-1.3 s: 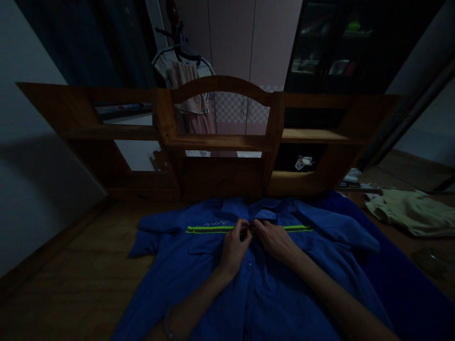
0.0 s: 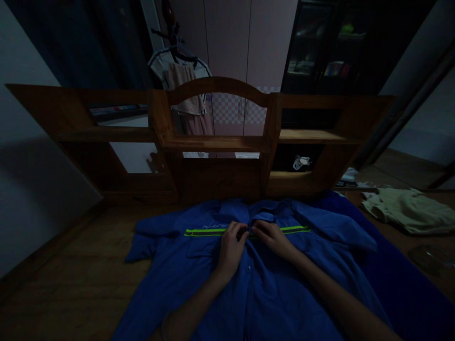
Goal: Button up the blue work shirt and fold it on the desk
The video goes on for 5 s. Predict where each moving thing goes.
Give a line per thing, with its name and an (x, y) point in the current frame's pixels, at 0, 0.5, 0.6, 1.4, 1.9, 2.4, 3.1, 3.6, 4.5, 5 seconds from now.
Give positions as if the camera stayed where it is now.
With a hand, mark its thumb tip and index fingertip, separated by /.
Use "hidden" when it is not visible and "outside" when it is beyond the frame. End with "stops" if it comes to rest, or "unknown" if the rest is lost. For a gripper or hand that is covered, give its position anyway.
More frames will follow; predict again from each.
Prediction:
blue work shirt: (252, 271) (252, 272) (251, 272) (253, 291) (262, 305) (258, 298) (257, 299) (257, 300) (258, 304) (258, 308)
left hand: (247, 232)/(250, 228) (242, 225)/(244, 220) (243, 225)/(245, 217) (260, 263)/(258, 268) (268, 289)/(268, 269) (243, 283)/(253, 273) (252, 276)/(258, 271) (249, 276)/(254, 272) (253, 274)/(248, 263) (256, 277)/(251, 264)
right hand: (255, 228)/(255, 234) (258, 227)/(253, 225) (257, 227)/(252, 223) (277, 292)/(260, 283) (277, 295)/(263, 274) (274, 296)/(256, 280) (266, 280)/(260, 280) (262, 278)/(260, 278) (263, 276)/(262, 277) (267, 277)/(262, 274)

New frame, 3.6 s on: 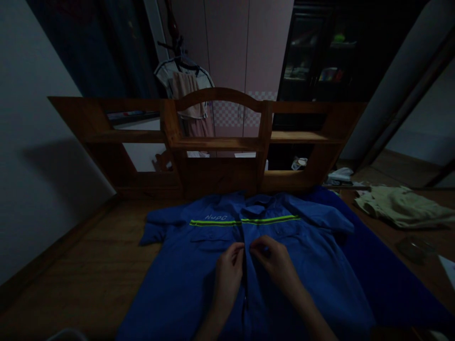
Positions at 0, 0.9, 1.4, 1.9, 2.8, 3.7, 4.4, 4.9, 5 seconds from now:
left hand: (244, 249)/(248, 246) (247, 247)/(243, 240) (250, 249)/(246, 240) (245, 251)/(243, 243) (251, 249)/(253, 246) (243, 304)/(249, 296) (244, 298)/(251, 296) stops
right hand: (255, 250)/(252, 249) (255, 248)/(255, 250) (258, 248)/(255, 247) (280, 269)/(272, 261) (281, 279)/(274, 276) (266, 320)/(253, 303) (264, 311)/(254, 305) (263, 304)/(255, 300) (261, 300)/(257, 300)

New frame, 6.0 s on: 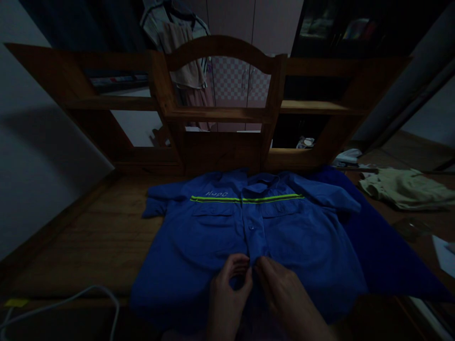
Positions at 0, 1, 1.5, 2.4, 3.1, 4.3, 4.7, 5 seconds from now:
blue work shirt: (252, 244) (250, 241) (249, 245) (249, 238) (248, 236) (248, 240) (253, 238) (257, 238)
left hand: (249, 269)/(248, 262) (193, 246)/(184, 236) (156, 230)/(154, 229) (258, 327)/(256, 258) (191, 262)/(200, 257) (234, 301)/(235, 270) (253, 248)/(257, 239) (249, 246)/(254, 232)
right hand: (261, 274)/(257, 278) (354, 255)/(356, 249) (364, 217)/(360, 207) (269, 256)/(259, 245) (265, 248)/(256, 242) (282, 254)/(270, 238) (288, 247)/(276, 238) (284, 248)/(271, 240)

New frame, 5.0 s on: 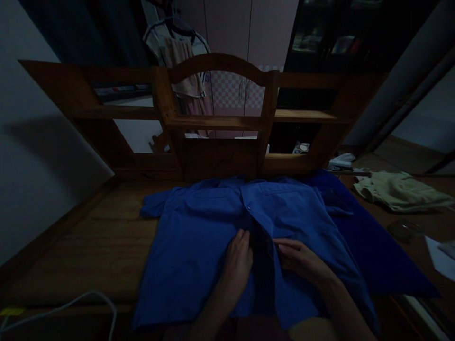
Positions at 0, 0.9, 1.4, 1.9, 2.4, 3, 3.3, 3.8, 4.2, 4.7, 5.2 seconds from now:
left hand: (247, 248)/(251, 234) (252, 243)/(251, 242) (251, 245)/(249, 240) (252, 243)/(249, 238) (253, 242)/(249, 235) (254, 244)/(249, 237) (256, 244)/(249, 236) (255, 247)/(252, 237) stops
right hand: (280, 248)/(268, 242) (258, 246)/(256, 246) (257, 250)/(255, 247) (261, 247)/(261, 247) (260, 248)/(262, 245) (262, 247)/(262, 244) (262, 248)/(261, 246) (260, 249)/(261, 248) (260, 247)/(261, 247) (261, 245)/(260, 247) (261, 243)/(261, 247)

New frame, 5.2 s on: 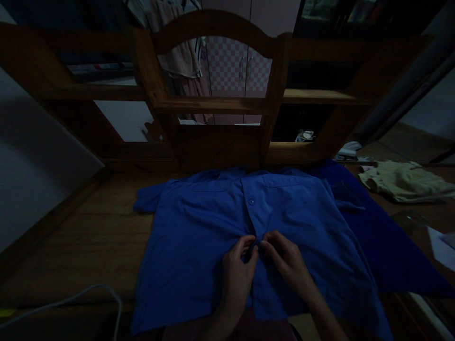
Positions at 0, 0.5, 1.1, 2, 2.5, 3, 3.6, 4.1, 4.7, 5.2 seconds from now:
blue work shirt: (256, 232) (255, 233) (256, 233) (256, 232) (255, 236) (255, 239) (258, 250) (262, 263) (259, 257) (255, 250)
left hand: (256, 247)/(258, 240) (255, 247)/(258, 243) (255, 246)/(254, 242) (254, 246)/(252, 237) (261, 290)/(257, 272) (254, 311)/(260, 319) (258, 310)/(261, 309) outside (265, 325)/(266, 316) (261, 324)/(262, 317)
right hand: (265, 243)/(265, 247) (265, 243)/(264, 247) (265, 246)/(264, 252) (269, 245)/(263, 238) (269, 243)/(264, 235) (278, 268)/(270, 258) (290, 328)/(275, 313) (308, 322)/(302, 305) outside/(279, 330) (282, 328)/(278, 334)

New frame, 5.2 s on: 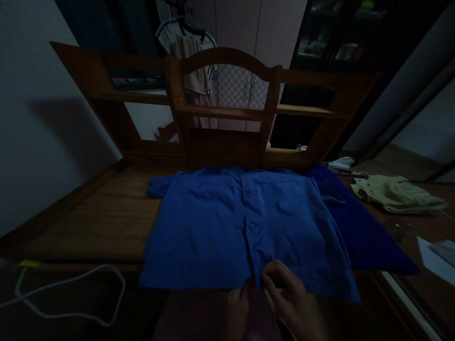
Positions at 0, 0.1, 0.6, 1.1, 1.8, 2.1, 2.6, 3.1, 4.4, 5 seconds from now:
right hand: (267, 277)/(265, 282) (265, 279)/(264, 280) (261, 277)/(259, 279) (259, 279)/(257, 279) (260, 281)/(257, 285) (261, 282)/(259, 284) (261, 278)/(258, 275) (262, 276)/(257, 276) (260, 267)/(266, 274) (263, 280)/(261, 278)

